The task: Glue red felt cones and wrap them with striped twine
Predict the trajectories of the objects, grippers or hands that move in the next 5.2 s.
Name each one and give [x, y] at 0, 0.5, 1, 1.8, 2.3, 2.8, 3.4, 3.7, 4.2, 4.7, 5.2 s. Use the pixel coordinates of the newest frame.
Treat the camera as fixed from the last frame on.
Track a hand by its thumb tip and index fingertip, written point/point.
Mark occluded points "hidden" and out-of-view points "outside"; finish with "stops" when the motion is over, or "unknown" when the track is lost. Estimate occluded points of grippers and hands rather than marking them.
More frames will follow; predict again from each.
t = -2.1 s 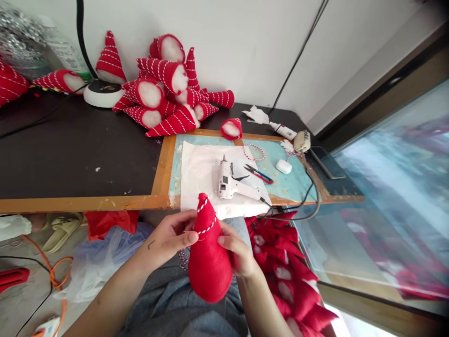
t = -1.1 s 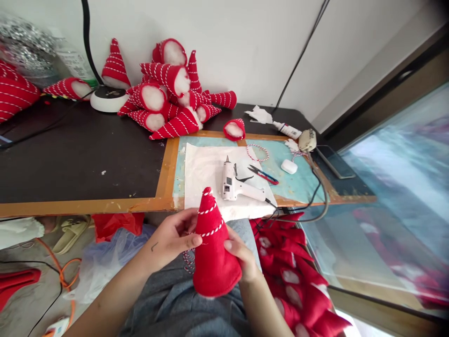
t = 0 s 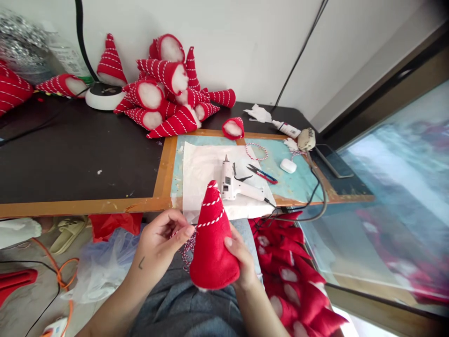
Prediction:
stuffed red felt cone: [213, 242] [220, 262] [209, 240] [204, 235] [211, 218] [204, 243] [214, 210] [214, 212] [209, 220] [199, 221] [212, 227]
red and white striped twine: [188, 247] [187, 260] [185, 251] [184, 258] [187, 248] [178, 251] [194, 247] [199, 252] [190, 253] [201, 264] [184, 252]
left hand: [193, 224]/[184, 232] [203, 235]/[216, 229] [200, 219]/[199, 212] [206, 230]/[202, 218] [182, 220]/[172, 210] [185, 230]/[198, 216] [175, 221]/[179, 219] [183, 228]/[187, 228] [187, 214]/[188, 211] [200, 222]/[198, 210] [197, 219]/[199, 212]
right hand: [222, 237]/[206, 221] [223, 235]/[202, 259] [208, 248]/[205, 225] [203, 262]/[209, 220] [207, 237]/[219, 212] [216, 252]/[195, 228] [213, 227]/[222, 206] [211, 227]/[219, 207] [214, 230]/[207, 214] [213, 235]/[210, 212] [218, 239]/[207, 216]

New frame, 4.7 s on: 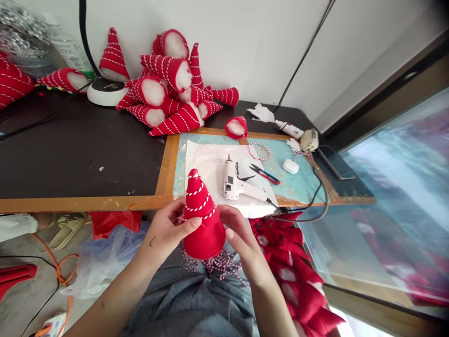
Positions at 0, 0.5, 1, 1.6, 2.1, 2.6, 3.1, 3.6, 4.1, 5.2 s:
stuffed red felt cone: [202, 219] [215, 225] [206, 216] [217, 216] [227, 216] [217, 225] [215, 213] [211, 220] [224, 213] [228, 211]
red and white striped twine: [203, 262] [187, 250] [197, 263] [198, 256] [198, 254] [192, 258] [202, 259] [193, 263] [206, 262] [222, 269]
left hand: [203, 220]/[201, 209] [201, 218]/[202, 210] [206, 216]/[198, 209] [201, 215]/[193, 214] [192, 215]/[189, 216] [209, 218]/[211, 214] [205, 216]/[198, 209] [203, 220]/[199, 213] [209, 222]/[201, 216] [216, 220]/[220, 219]
right hand: [217, 234]/[212, 211] [222, 238]/[210, 215] [208, 240]/[216, 210] [230, 217]/[219, 212] [239, 219]/[222, 217] unknown

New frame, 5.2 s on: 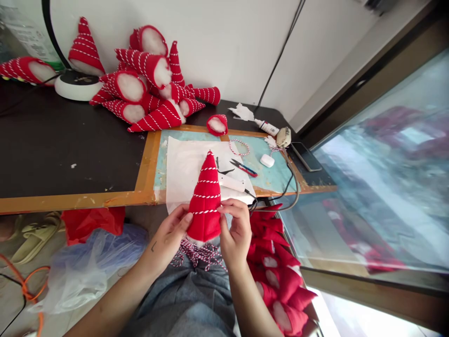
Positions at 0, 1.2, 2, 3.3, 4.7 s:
stuffed red felt cone: [206, 201] [220, 196] [210, 194] [214, 201] [218, 189]
red and white striped twine: [200, 253] [185, 247] [190, 247] [195, 252] [186, 250]
left hand: [194, 209]/[200, 210] [169, 219]/[172, 216] [200, 207]/[202, 205] [198, 216]/[196, 209] [191, 216]/[188, 228]

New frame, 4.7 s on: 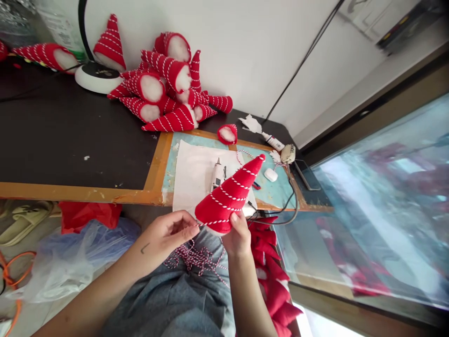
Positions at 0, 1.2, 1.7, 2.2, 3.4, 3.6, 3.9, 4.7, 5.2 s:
stuffed red felt cone: [227, 199] [248, 172] [226, 168] [179, 170] [182, 173] [183, 171] [182, 171] stops
red and white striped twine: [192, 256] [201, 221] [198, 214] [189, 210] [194, 219] [183, 217] [203, 220] stops
red and blue thread snips: [255, 185] [255, 185] [255, 185] [255, 185] [253, 181] [197, 198] [172, 198] [157, 189] [154, 187]
left hand: [200, 224]/[193, 234] [224, 167]/[220, 186] [206, 161]/[191, 186] [171, 171]/[164, 186] [164, 178]/[158, 176] [161, 183]/[155, 177] [159, 186]/[152, 177] [149, 185]/[141, 174] [149, 184]/[143, 179]
right hand: [231, 213]/[226, 197] [259, 174]/[245, 167] [237, 172]/[220, 166] [206, 179]/[216, 158] [250, 186]/[248, 178] [194, 208]/[189, 192] [171, 201]/[162, 204] [159, 182]/[150, 205] [156, 181]/[152, 205]

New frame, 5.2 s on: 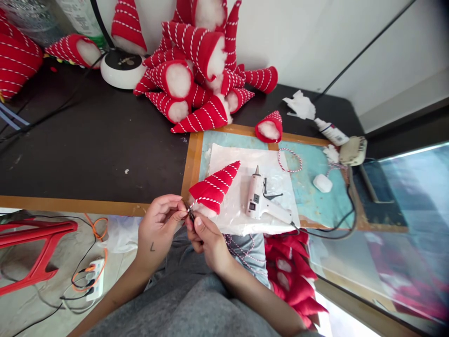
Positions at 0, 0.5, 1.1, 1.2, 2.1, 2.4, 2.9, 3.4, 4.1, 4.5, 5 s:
stuffed red felt cone: [214, 189] [213, 188] [214, 191] [214, 192] [215, 192] [215, 192] [217, 194] [220, 193] [225, 194] [232, 196] [232, 198]
red and blue thread snips: [192, 216] [189, 215] [194, 226] [193, 229] [186, 231] [183, 231] [295, 186] [292, 191] stops
left hand: [186, 208]/[179, 200] [186, 208]/[175, 205] [177, 214]/[165, 208] [176, 215]/[165, 209] [179, 217]/[161, 219] [170, 217]/[160, 217] [184, 194]/[196, 188] [195, 191]/[208, 191] [198, 197]/[215, 202] [207, 208]/[225, 213] [215, 212]/[223, 215]
right hand: [195, 215]/[190, 230] [192, 215]/[188, 231] [198, 228]/[187, 242] [196, 229]/[186, 242] unknown

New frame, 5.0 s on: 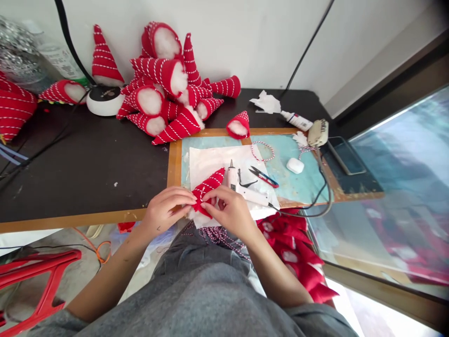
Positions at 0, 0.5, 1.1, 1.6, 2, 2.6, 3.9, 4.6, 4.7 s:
stuffed red felt cone: [207, 190] [208, 186] [209, 188] [218, 191] [215, 189] [217, 196] [214, 183] stops
white hot glue gun: [242, 191] [242, 191] [242, 191] [242, 191] [242, 191] hidden [292, 188] [251, 216] [251, 216]
left hand: [192, 204]/[198, 204] [197, 204]/[199, 204] [200, 201]/[202, 198] [216, 172]/[219, 170] [219, 167]/[219, 168] [221, 169]/[219, 170] [209, 152]/[202, 163] [217, 156]/[210, 166] [218, 157]/[210, 164]
right hand: [202, 204]/[203, 202] [200, 206]/[199, 205] [208, 207]/[199, 203] [217, 166]/[207, 166] [221, 167]/[215, 152] [224, 169]/[214, 172] [275, 192]/[278, 182] [240, 221]/[246, 225] [241, 220]/[247, 225]

